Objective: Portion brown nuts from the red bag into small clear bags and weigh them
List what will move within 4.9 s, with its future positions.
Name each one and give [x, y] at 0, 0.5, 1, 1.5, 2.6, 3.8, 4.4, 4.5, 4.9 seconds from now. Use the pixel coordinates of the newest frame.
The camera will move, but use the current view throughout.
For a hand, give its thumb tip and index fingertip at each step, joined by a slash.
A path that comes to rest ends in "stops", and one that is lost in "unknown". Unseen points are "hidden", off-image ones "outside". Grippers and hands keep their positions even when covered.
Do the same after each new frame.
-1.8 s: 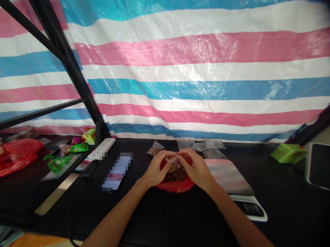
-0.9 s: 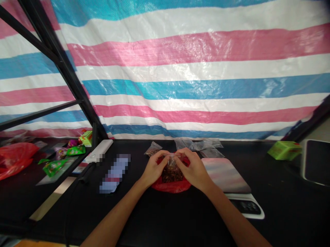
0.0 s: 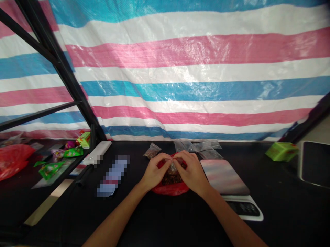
small clear zip bag of nuts: [173, 167] [171, 168] [152, 150] [148, 153] [145, 158] stops
small clear zip bag: [210, 155] [210, 155] [210, 155] [209, 153] [162, 155] [166, 169] [161, 158] [163, 158] [160, 158]
left hand: [171, 160]/[173, 160] [171, 160]/[171, 163] [147, 145]/[148, 146] [152, 149]/[149, 143] [164, 159]/[163, 147] [169, 176]/[167, 167] [168, 160]/[166, 159] [170, 162]/[166, 160] [167, 166]/[167, 158]
right hand: [175, 159]/[173, 161] [174, 162]/[173, 163] [187, 151]/[184, 148] [198, 153]/[200, 156] [174, 165]/[167, 154] [189, 171]/[178, 166] [182, 169]/[177, 163] stops

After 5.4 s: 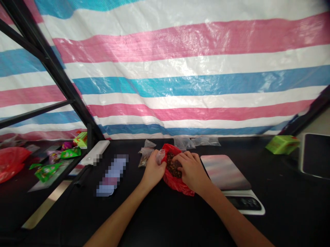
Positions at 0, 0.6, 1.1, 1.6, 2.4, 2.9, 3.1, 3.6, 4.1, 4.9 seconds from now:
small clear zip bag: [160, 157] [158, 155] [156, 154] [163, 158] [165, 163] [163, 160] [156, 155] [160, 158] [156, 155] [159, 157]
small clear plastic scoop cup: [178, 165] [176, 166] [175, 165] [173, 155] [169, 161] [171, 157] [175, 157] [179, 156] [181, 156] [178, 163]
left hand: [164, 162]/[165, 157] [165, 158]/[165, 151] [161, 154]/[161, 152] [161, 162]/[165, 151] [172, 163]/[170, 156] [168, 159]/[167, 155] [161, 152]/[159, 153] [161, 161]/[161, 159] [159, 157]/[159, 154] [165, 164]/[164, 154]
right hand: [182, 167]/[174, 163] [179, 167]/[172, 164] [180, 168]/[168, 159] [178, 158]/[172, 149] [174, 162]/[166, 157] [178, 158]/[172, 153] [180, 160]/[172, 154] [184, 156]/[176, 151] [187, 158]/[178, 152] [182, 166]/[177, 161]

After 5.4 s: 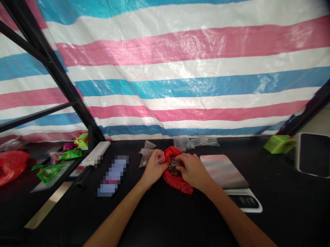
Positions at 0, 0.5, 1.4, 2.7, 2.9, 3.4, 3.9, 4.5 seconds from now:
small clear zip bag: [160, 158] [159, 158] [160, 158] [166, 165] [167, 165] [156, 156] [153, 156] [158, 161]
small clear plastic scoop cup: [175, 163] [176, 162] [175, 156] [169, 162] [170, 162] [177, 157] [186, 152] [181, 164]
left hand: [169, 163]/[165, 155] [169, 162]/[165, 155] [162, 157]/[163, 154] [171, 166]/[171, 157] [172, 166]/[171, 159] [164, 154]/[159, 150] [160, 154]/[153, 149] [167, 167]/[161, 151]
right hand: [179, 166]/[175, 162] [179, 166]/[176, 160] [179, 160]/[176, 153] [172, 165]/[164, 159] [173, 163]/[167, 158] [182, 154]/[177, 152] [188, 151]/[185, 147] [187, 163]/[181, 162]

